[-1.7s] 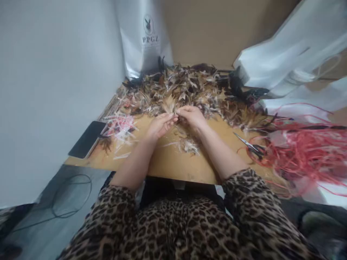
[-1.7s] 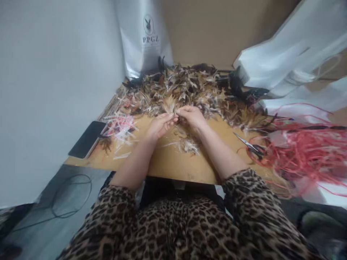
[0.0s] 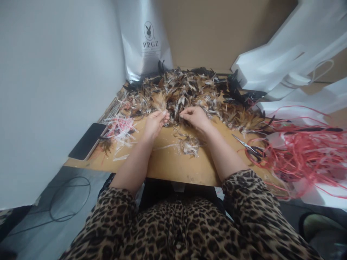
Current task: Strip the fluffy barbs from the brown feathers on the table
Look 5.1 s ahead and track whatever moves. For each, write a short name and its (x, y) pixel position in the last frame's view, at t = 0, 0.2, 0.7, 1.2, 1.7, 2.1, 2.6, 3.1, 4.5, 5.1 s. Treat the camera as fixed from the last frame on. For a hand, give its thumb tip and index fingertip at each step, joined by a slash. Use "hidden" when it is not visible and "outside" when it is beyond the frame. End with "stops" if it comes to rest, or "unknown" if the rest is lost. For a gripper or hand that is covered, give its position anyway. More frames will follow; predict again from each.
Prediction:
bunch of light brown feathers: (160, 103) (160, 102) (161, 102) (164, 105) (171, 109) (171, 109) (171, 108) (154, 101) (168, 109) (171, 110)
left hand: (167, 111)/(167, 113) (167, 111)/(167, 112) (169, 112)/(168, 113) (170, 114)/(170, 115) (176, 119)/(177, 120) (176, 120)/(176, 121) (176, 119)/(176, 121) (162, 109)/(162, 111) (174, 117)/(173, 118) (176, 118)/(174, 120)
right hand: (180, 116)/(180, 116) (177, 122)/(176, 121) (175, 127)/(175, 127) (177, 115)/(181, 115) (174, 114)/(179, 116) (173, 115)/(177, 116) (173, 115)/(176, 116) (177, 123)/(177, 124) (176, 118)/(176, 119) (174, 117)/(178, 118)

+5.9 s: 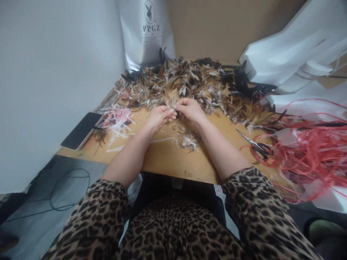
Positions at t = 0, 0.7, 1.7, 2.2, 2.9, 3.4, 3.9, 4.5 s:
bunch of light brown feathers: (171, 98) (152, 89) (158, 93) (158, 93) (166, 94) (164, 95) (166, 97) (169, 96)
dark gray-brown feather: hidden hidden hidden (175, 98) (176, 109) (175, 104) hidden hidden
left hand: (175, 108)/(174, 112) (160, 97)/(160, 101) (165, 101)/(163, 105) (166, 102)/(165, 103) (172, 105)/(169, 108) (171, 104)/(170, 106) (172, 106)/(172, 107) (174, 109)/(173, 110)
right hand: (172, 105)/(175, 107) (170, 115)/(165, 112) (173, 131)/(172, 129) (180, 91)/(181, 96) (179, 108)/(181, 108) (173, 98)/(177, 105) (170, 101)/(177, 109) (169, 104)/(177, 109)

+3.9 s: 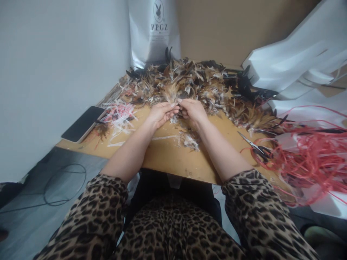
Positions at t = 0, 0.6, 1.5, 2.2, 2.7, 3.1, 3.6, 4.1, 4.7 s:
bunch of light brown feathers: (171, 94) (175, 94) (164, 88) (171, 95) (172, 95) (170, 93) (176, 92) (177, 90) (179, 92)
left hand: (177, 104)/(177, 105) (178, 106)/(177, 108) (171, 98)/(169, 101) (176, 105)/(176, 106) (177, 106)/(176, 107) (176, 102)/(174, 106) (181, 106)/(179, 109) stops
right hand: (175, 98)/(182, 107) (174, 101)/(182, 107) (175, 117)/(175, 118) (179, 100)/(181, 102) (176, 102)/(178, 104) (180, 98)/(184, 103) (176, 99)/(183, 105) (175, 101)/(180, 105) (177, 102)/(181, 107)

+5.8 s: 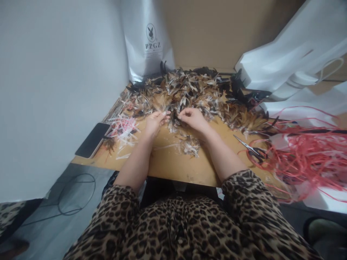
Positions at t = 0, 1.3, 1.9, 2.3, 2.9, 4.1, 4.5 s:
bunch of light brown feathers: (161, 103) (168, 108) (169, 109) (172, 110) (162, 104) (165, 107) (169, 110)
left hand: (167, 113)/(167, 114) (174, 118)/(174, 118) (174, 117)/(174, 119) (176, 119)/(176, 122) (169, 113)/(168, 114) (172, 116)/(172, 117) (175, 118)/(175, 119)
right hand: (179, 118)/(180, 119) (176, 115)/(177, 115) (176, 114)/(177, 116) (175, 116)/(176, 118) (177, 124)/(176, 125) (175, 119)/(180, 116) (177, 113)/(181, 109)

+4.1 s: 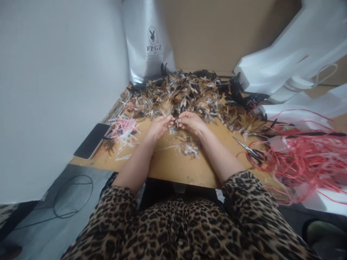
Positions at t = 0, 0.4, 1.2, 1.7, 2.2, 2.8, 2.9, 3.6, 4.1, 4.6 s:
bunch of light brown feathers: (166, 108) (170, 111) (156, 106) (150, 102) (161, 107) (174, 113) (174, 114) (158, 105) (165, 108) (174, 114)
left hand: (172, 117)/(172, 118) (175, 119)/(176, 120) (163, 112)/(163, 113) (159, 109)/(159, 110) (168, 115)/(167, 115) (177, 123)/(178, 123) (177, 124)/(178, 124) (166, 112)/(164, 114) (172, 117)/(171, 118) (178, 123)/(179, 123)
right hand: (176, 120)/(180, 117) (178, 114)/(181, 110) (181, 107)/(183, 104) (172, 120)/(169, 118) (183, 120)/(176, 120) (186, 120)/(178, 118) (185, 120)/(178, 117) (179, 127)/(183, 131) (182, 127)/(183, 129) (182, 117)/(184, 119)

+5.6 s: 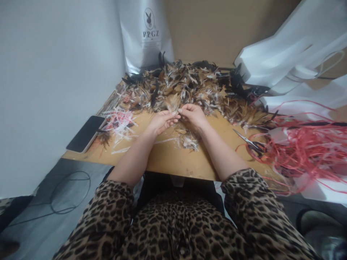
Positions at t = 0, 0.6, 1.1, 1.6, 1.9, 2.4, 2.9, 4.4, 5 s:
bunch of light brown feathers: (173, 103) (175, 104) (166, 100) (170, 102) (174, 106) (169, 102) (171, 100) (167, 99) (166, 98)
slender brown feather: hidden hidden hidden (180, 121) (180, 121) (179, 113) hidden hidden hidden
right hand: (178, 109)/(182, 112) (177, 109)/(181, 112) (179, 130)/(175, 129) (183, 122)/(183, 122) (184, 121)/(184, 121) (182, 115)/(185, 114) (177, 110)/(180, 112) (178, 115)/(179, 116) (183, 118)/(183, 118)

